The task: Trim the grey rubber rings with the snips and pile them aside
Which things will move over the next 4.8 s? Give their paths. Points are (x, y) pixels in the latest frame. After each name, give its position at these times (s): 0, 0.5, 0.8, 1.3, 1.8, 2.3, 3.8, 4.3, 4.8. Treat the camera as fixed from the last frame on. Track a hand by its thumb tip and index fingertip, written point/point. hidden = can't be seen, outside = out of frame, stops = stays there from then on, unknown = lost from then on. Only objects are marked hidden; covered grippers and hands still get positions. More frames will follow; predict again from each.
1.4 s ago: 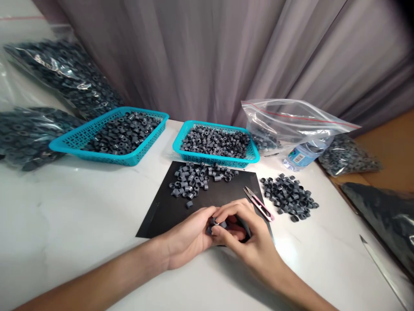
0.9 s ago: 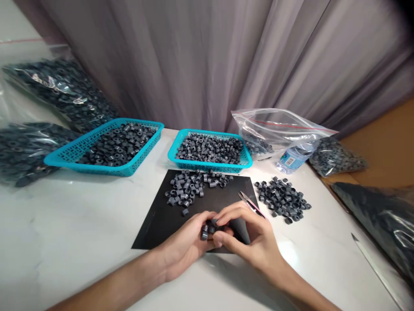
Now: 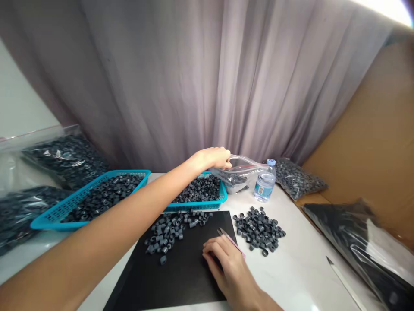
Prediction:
grey rubber ring: hidden hidden hidden (211, 248) (204, 257) (204, 258) (205, 261) (200, 254) (201, 263)
left hand: (234, 163)/(232, 161) (244, 175)/(243, 171) (244, 171)/(245, 167) (210, 219)/(216, 220) (203, 253)/(207, 253) (202, 257)/(205, 260) (202, 261)/(203, 264) (201, 258)/(199, 256) (201, 267)/(203, 263)
right hand: (209, 255)/(205, 259) (208, 261)/(202, 265) (209, 259)/(204, 262) (214, 254)/(211, 246) (210, 265)/(201, 250) (210, 264)/(207, 257) (209, 260)/(210, 255) (210, 257)/(209, 255) (204, 260)/(204, 256)

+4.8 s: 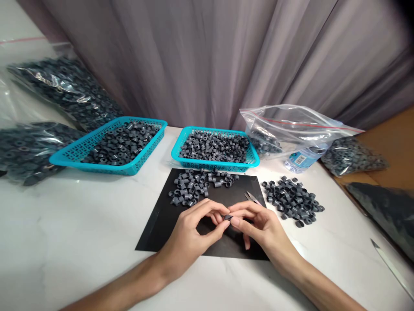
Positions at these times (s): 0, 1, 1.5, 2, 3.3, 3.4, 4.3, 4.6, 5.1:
grey rubber ring: (228, 218) (228, 211) (292, 114) hidden hidden hidden hidden hidden hidden
pile of grey rubber rings: (195, 186) (195, 186) (201, 182) (195, 184) (194, 194) (193, 196) (201, 205) (202, 207) (201, 210)
left hand: (228, 222)/(228, 218) (212, 204)/(211, 197) (199, 195)/(201, 186) (201, 193)/(194, 176) (206, 192)/(208, 179) (205, 194)/(208, 182) (207, 201)/(210, 189) (206, 199)/(210, 186) (204, 192)/(208, 186)
right hand: (234, 217)/(228, 211) (233, 212)/(229, 211) (299, 122)/(293, 122) (230, 165)/(234, 170) (209, 188)/(205, 173) (209, 188)/(204, 176) (219, 184)/(215, 182) (215, 188)/(215, 193) (211, 191)/(209, 190)

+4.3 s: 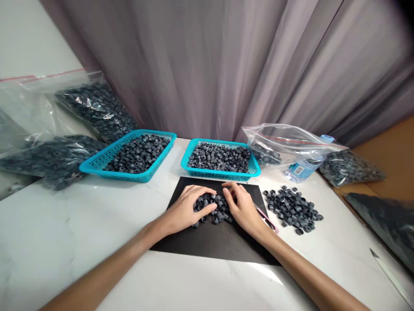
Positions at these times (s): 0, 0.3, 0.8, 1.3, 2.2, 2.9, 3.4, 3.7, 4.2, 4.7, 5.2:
left hand: (214, 206)/(217, 196) (214, 204)/(217, 193) (212, 198)/(216, 193) (217, 207)/(217, 198) (214, 205)/(214, 191) (215, 204)/(218, 193) (213, 200)/(215, 198) stops
right hand: (225, 191)/(221, 189) (222, 194)/(221, 200) (219, 197)/(216, 197) (222, 194)/(220, 197) (220, 195)/(219, 199) (223, 201)/(218, 196) (225, 200)/(222, 198) (226, 198)/(225, 198) (222, 204)/(215, 200) (220, 205)/(212, 197) (221, 202)/(216, 197)

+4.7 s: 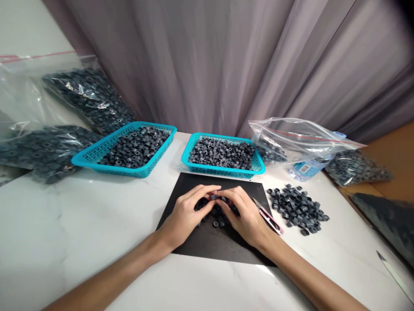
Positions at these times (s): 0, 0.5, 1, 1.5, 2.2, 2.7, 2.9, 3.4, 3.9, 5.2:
grey rubber ring: (215, 197) (217, 192) (216, 191) (213, 188) (218, 190) (217, 192) (220, 192) (222, 193) (225, 190) (238, 166)
right hand: (222, 203)/(214, 195) (223, 200)/(218, 194) (225, 199)/(219, 189) (234, 196)/(232, 188) (234, 203)/(231, 193) (230, 205)/(224, 192) (232, 201)/(225, 185) (231, 199)/(227, 196) (234, 197)/(230, 193) (245, 174)/(241, 174)

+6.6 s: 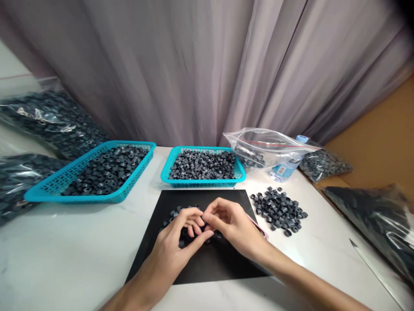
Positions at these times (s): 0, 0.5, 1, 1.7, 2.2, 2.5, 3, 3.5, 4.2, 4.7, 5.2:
grey rubber ring: hidden (205, 217) (205, 217) (205, 218) (204, 219) (204, 221) (205, 216) (202, 216) (200, 218) (198, 213) (202, 215)
left hand: (208, 231)/(202, 218) (201, 221)/(201, 221) (201, 223)/(206, 217) (202, 222)/(209, 213) (201, 220)/(202, 216) (202, 222)/(203, 219) (203, 222)/(205, 217) (204, 220)/(201, 210) (203, 222)/(199, 214) (199, 218)/(199, 209) (200, 220)/(202, 212)
right hand: (203, 215)/(206, 219) (205, 216)/(202, 216) (210, 214)/(208, 209) (211, 216)/(209, 210) (206, 226)/(204, 217) (210, 216)/(210, 217) (210, 215)/(208, 216) (207, 221)/(206, 218) (209, 231)/(212, 225) (215, 222)/(209, 218) (209, 224)/(204, 213)

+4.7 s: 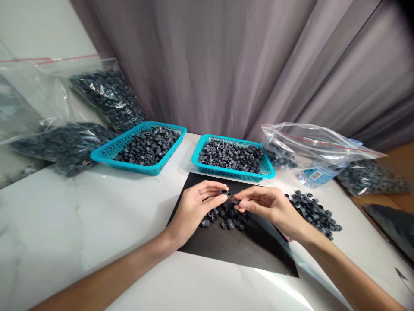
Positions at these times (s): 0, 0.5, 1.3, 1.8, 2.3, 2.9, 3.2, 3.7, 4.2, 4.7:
grey rubber ring: (226, 193) (229, 196) (332, 114) hidden hidden hidden hidden hidden hidden hidden
pile of grey rubber rings: (224, 215) (224, 215) (229, 212) (217, 206) (220, 207) (211, 202) stops
left hand: (227, 197)/(226, 190) (227, 199)/(229, 193) (233, 217)/(237, 204) (234, 226)/(243, 218) (232, 222)/(237, 218) (237, 221)/(238, 220) (240, 225)/(246, 212) (239, 227)/(243, 228) (238, 224)/(240, 223) (234, 223)/(242, 223)
right hand: (243, 204)/(235, 199) (237, 204)/(230, 194) (331, 130)/(325, 122) (319, 137)/(307, 137) (299, 156)/(288, 151) (247, 213)/(246, 212) (249, 216)/(249, 215) (248, 224)/(244, 218) (249, 221)/(243, 216) (249, 223)/(245, 219)

